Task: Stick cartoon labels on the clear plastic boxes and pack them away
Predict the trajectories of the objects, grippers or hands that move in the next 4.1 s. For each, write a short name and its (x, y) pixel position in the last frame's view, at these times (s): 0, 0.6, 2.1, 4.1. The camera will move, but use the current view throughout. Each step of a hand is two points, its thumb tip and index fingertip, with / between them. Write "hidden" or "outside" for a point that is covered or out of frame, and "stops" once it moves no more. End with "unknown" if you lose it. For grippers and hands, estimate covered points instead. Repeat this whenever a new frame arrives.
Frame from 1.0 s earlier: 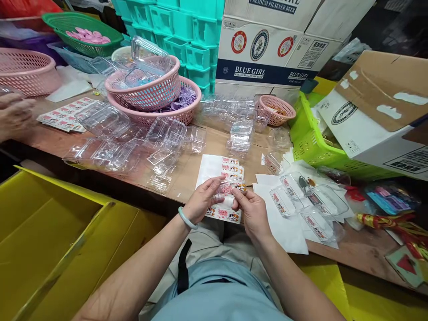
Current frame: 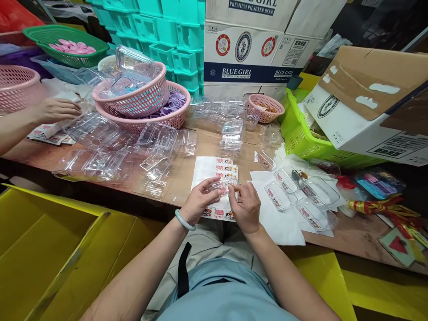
white cartoon sticker sheet: (213, 174) (213, 174) (215, 184) (225, 179)
clear plastic box: (221, 188) (235, 193) hidden hidden
clear plastic box: (270, 135) (270, 135) (270, 135) (270, 124)
cartoon label: (225, 190) (236, 195) hidden hidden
cartoon label: hidden hidden (229, 189) (242, 176)
left hand: (222, 189)/(220, 178) (233, 201)/(234, 184) (217, 192)/(214, 184) (250, 176)/(248, 172)
right hand: (233, 188)/(234, 191) (238, 195)/(239, 181) (228, 197)/(222, 192) (264, 125)/(280, 113)

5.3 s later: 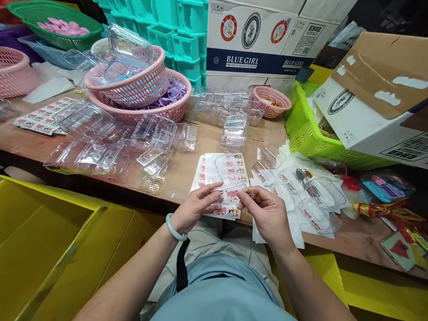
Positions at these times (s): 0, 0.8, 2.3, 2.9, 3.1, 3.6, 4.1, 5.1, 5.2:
white cartoon sticker sheet: (225, 176) (225, 176) (225, 176) (226, 198) (223, 195) (225, 196) (228, 207) stops
clear plastic box: (229, 196) (231, 199) (317, 179) hidden hidden hidden hidden hidden hidden
clear plastic box: (226, 168) (226, 168) (226, 168) (226, 168) (226, 168) (226, 168) (226, 168) (232, 172) (228, 180)
cartoon label: hidden hidden hidden (241, 196) (241, 196) (241, 192) (269, 189) (248, 191) (246, 191)
left hand: (219, 192)/(223, 184) (220, 192)/(225, 187) (225, 184)/(220, 186) (225, 202)/(232, 196) (225, 203)/(222, 190) (227, 206)/(229, 196) (225, 209)/(249, 242) (203, 168)/(213, 171) (211, 172)/(220, 175)
right hand: (238, 193)/(238, 197) (237, 196)/(239, 206) (299, 177)/(310, 168) (253, 200)/(252, 192) (246, 205)/(242, 198) (233, 200)/(230, 198) (259, 196)/(259, 189) (240, 173)/(235, 163) (238, 187)/(231, 180)

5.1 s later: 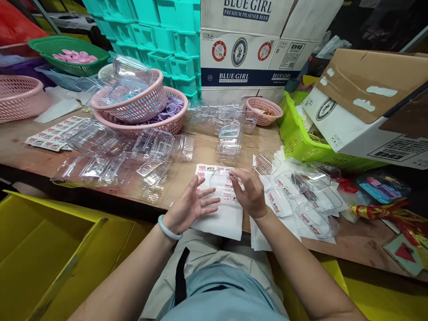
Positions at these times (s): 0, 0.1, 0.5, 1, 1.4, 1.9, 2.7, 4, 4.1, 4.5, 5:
white cartoon sticker sheet: (219, 210) (219, 210) (219, 210) (219, 210) (219, 210) (219, 210) (219, 210) (228, 207) (224, 202) (230, 201) (230, 201)
clear plastic box: (221, 179) (218, 187) (220, 195) (221, 198) (220, 197) (221, 197) (342, 173) hidden hidden hidden hidden
cartoon label: (238, 196) (236, 196) (227, 197) (228, 197) (227, 197) (225, 197) hidden hidden hidden hidden hidden
cartoon label: hidden hidden hidden hidden hidden hidden hidden (246, 177) (258, 167) (227, 178) (236, 160)
left hand: (198, 176)/(209, 179) (205, 180)/(215, 183) (213, 190)/(215, 185) (213, 198)/(216, 187) (213, 198)/(217, 187) (221, 199)/(218, 190) (219, 185)/(209, 171) (218, 181)/(219, 188) (211, 176)/(212, 178) (226, 176)/(230, 176) (225, 179)/(221, 168)
right hand: (233, 180)/(228, 171) (232, 193)/(223, 187) (227, 203)/(229, 188) (230, 196)/(234, 207) (228, 196)/(233, 209) (232, 195)/(243, 199) (335, 171)/(350, 174) (253, 171)/(250, 170) (266, 167)/(262, 165) (229, 188)/(232, 170) (231, 162)/(235, 143)

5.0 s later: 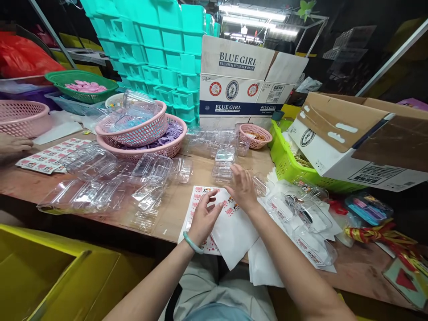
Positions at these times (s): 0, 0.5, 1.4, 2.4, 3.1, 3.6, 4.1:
clear plastic box: (225, 156) (226, 165) (199, 184) (216, 217) (209, 217) (215, 213) (275, 191)
cartoon label: (232, 185) (238, 171) hidden (224, 218) (219, 216) (221, 215) hidden
left hand: (222, 204)/(218, 192) (216, 184)/(219, 161) (202, 184)/(198, 175) (210, 213)/(214, 204) (208, 211)/(213, 203) (216, 217)/(214, 203) (218, 212)/(214, 196)
right hand: (228, 185)/(230, 168) (225, 180)/(239, 161) (231, 167)/(250, 156) (224, 213)/(225, 218) (219, 213)/(221, 219) (224, 212)/(233, 204) (269, 197)/(274, 184)

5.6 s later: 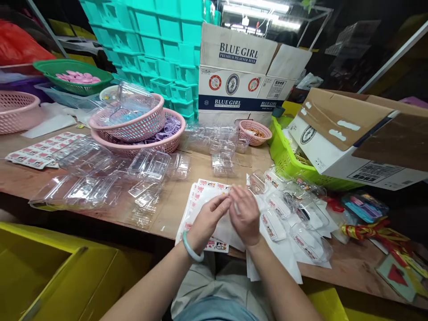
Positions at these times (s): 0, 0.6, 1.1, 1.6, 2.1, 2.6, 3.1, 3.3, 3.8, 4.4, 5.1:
white cartoon sticker sheet: (224, 225) (224, 225) (224, 225) (224, 225) (224, 225) (224, 225) (224, 225) (224, 225) (224, 225) (222, 216) (207, 212)
clear plastic box: (223, 161) (225, 163) (223, 176) (211, 192) (220, 212) (218, 212) (218, 213) (217, 210) (248, 212) hidden hidden
cartoon label: (229, 192) hidden hidden hidden (224, 216) (219, 214) (220, 215) (218, 214) (247, 216) hidden hidden
left hand: (225, 199)/(227, 196) (228, 200)/(225, 193) (221, 180)/(211, 173) (201, 185)/(204, 186) (211, 208)/(216, 201) (209, 205)/(216, 203) (211, 207)/(217, 203) (217, 214)/(216, 202) (217, 213)/(218, 196) (214, 201)/(209, 201) (212, 206)/(215, 198)
right hand: (232, 203)/(229, 191) (235, 157)/(244, 153) (230, 183)/(248, 174) (224, 165)/(241, 153) (226, 213)/(228, 217) (222, 212)/(224, 217) (220, 212)/(223, 219) (222, 213)/(227, 215) (257, 211)/(258, 193) (254, 199)/(263, 185) (215, 210)/(220, 196)

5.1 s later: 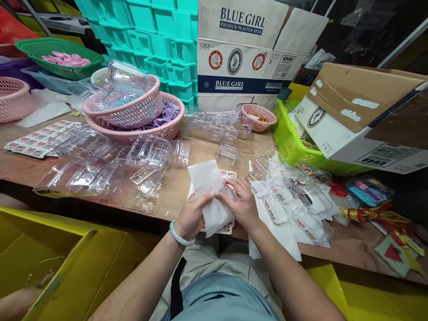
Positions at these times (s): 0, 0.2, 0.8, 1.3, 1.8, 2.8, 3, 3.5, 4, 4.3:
white cartoon sticker sheet: (211, 196) (213, 201) (218, 198) (218, 200) (217, 200) (216, 193) (217, 195) (223, 197) (220, 200) (220, 200)
cartoon label: (227, 185) (228, 189) (232, 187) (231, 186) (230, 186) (229, 190) (230, 188) (259, 176) (229, 182) (253, 168)
left hand: (215, 190)/(218, 183) (215, 193)/(219, 188) (221, 191)/(223, 184) (219, 191)/(221, 181) (218, 191)/(219, 182) (214, 189)/(215, 189) (217, 191)/(219, 187) (209, 191)/(211, 180) (222, 185)/(226, 183) (226, 160)/(219, 156)
right hand: (218, 194)/(223, 181) (222, 195)/(221, 185) (231, 193)/(229, 187) (229, 195)/(228, 186) (226, 197)/(227, 185) (227, 198)/(223, 190) (230, 194)/(226, 190) (267, 176)/(264, 175) (223, 198)/(231, 177) (249, 166)/(247, 165)

